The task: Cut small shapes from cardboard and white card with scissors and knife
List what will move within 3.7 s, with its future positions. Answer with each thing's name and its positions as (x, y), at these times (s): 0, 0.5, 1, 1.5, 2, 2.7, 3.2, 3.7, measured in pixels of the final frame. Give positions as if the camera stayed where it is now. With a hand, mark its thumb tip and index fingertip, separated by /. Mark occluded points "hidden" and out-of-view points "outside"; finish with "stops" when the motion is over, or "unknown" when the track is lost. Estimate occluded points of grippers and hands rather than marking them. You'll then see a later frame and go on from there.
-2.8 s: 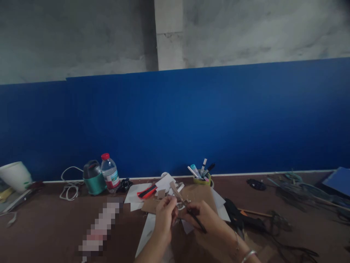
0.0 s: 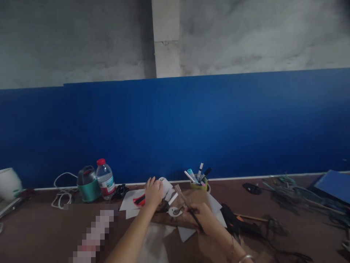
black-handled scissors: (187, 205) (187, 207) (189, 206) (184, 211) (182, 212) stops
small piece of white card: hidden (144, 172) (167, 195) (169, 197) (170, 198) (170, 199) stops
right hand: (185, 217)/(184, 219) (186, 217)/(185, 220) (183, 213)/(187, 220) (178, 224)/(181, 230) (175, 223)/(175, 225) (177, 224)/(180, 231) (179, 223)/(179, 227) (176, 222)/(177, 224)

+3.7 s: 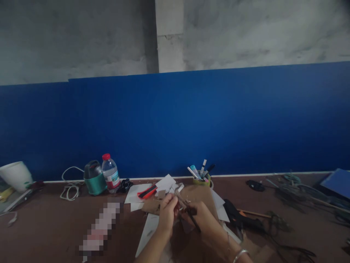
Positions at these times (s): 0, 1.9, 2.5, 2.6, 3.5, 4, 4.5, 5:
black-handled scissors: (186, 208) (186, 208) (189, 204) (189, 204) (190, 206) (198, 200) (199, 203) (198, 203)
left hand: (179, 196)/(177, 205) (178, 197)/(181, 202) (180, 196)/(181, 195) (180, 197)/(181, 197) (177, 196)/(167, 184) (172, 194)/(170, 190) (179, 207)/(177, 191) (180, 211)/(179, 191)
right hand: (179, 215)/(180, 218) (178, 214)/(181, 219) (185, 208)/(186, 212) (185, 207)/(185, 212) (185, 211)/(187, 213) (202, 205)/(202, 200) (206, 209)/(203, 204) (204, 209)/(204, 212)

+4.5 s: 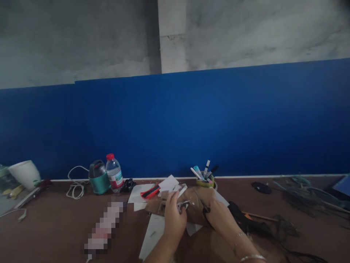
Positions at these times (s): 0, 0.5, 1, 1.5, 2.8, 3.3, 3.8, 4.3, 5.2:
round white cardboard cutout with spikes: (183, 206) (185, 207) (185, 206) (187, 207) (190, 197) (193, 193) (195, 193) (187, 217) (192, 228)
small piece of white card: hidden hidden hidden hidden (176, 195) (180, 199) (176, 197) (167, 194) (169, 193)
left hand: (182, 208)/(180, 192) (183, 212)/(182, 192) (182, 213)/(183, 192) (185, 209)/(186, 190) (178, 199)/(175, 190) (183, 199)/(181, 198) (179, 196)/(175, 191) (170, 193)/(169, 193) (173, 195)/(172, 194)
right hand: (210, 211)/(207, 205) (207, 210)/(207, 214) (206, 210)/(203, 207) (207, 213)/(206, 205) (195, 196)/(200, 205) (197, 195)/(195, 197) (198, 194)/(197, 197) (198, 215)/(195, 218) (189, 205)/(182, 200)

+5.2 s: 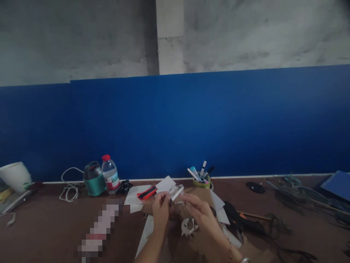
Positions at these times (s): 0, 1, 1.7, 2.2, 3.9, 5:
black-handled scissors: (196, 209) (196, 209) (195, 207) hidden (186, 206) (186, 205)
small piece of white card: (166, 194) (178, 198) (175, 197) (173, 193) (178, 199) (175, 197)
left hand: (170, 195)/(169, 195) (178, 198)/(180, 202) (179, 196)/(176, 201) (177, 195)/(175, 192) (180, 198)/(178, 203) (178, 196)/(176, 201)
right hand: (186, 206)/(178, 200) (189, 199)/(191, 207) (204, 215)/(201, 209) unknown

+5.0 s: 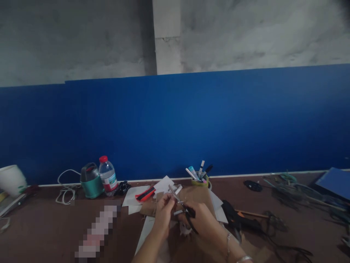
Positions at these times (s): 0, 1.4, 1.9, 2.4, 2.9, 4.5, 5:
black-handled scissors: (183, 205) (184, 206) (184, 206) (184, 205) (188, 204) (193, 201) (189, 206)
small piece of white card: (174, 197) (174, 196) (174, 198) (174, 197) (176, 195) (182, 204) (178, 198)
left hand: (176, 196)/(174, 201) (178, 197)/(176, 203) (178, 197)/(177, 203) (179, 199)/(178, 204) (178, 197)/(177, 203) (189, 208)/(184, 211) (179, 198)/(176, 202)
right hand: (183, 216)/(181, 215) (186, 214)/(182, 213) (185, 214)/(180, 211) (187, 214)/(182, 211) (187, 208)/(188, 203) (185, 205)/(189, 209) unknown

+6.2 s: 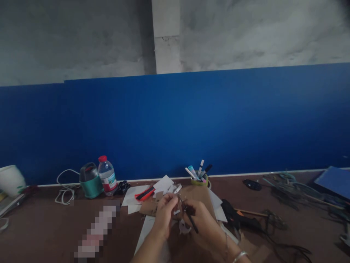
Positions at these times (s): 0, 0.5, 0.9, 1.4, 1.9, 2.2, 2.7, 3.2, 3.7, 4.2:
black-handled scissors: (185, 209) (185, 209) (187, 209) (189, 207) (184, 206) (183, 205) (184, 205) (184, 206) (193, 196) (195, 200)
right hand: (186, 218)/(182, 217) (185, 217)/(182, 218) (186, 217)/(183, 219) (185, 209)/(185, 211) (188, 216)/(182, 215) (188, 216)/(181, 215) (188, 215)/(182, 216) (188, 215)/(183, 219) (198, 204)/(197, 201) (200, 207)/(200, 204)

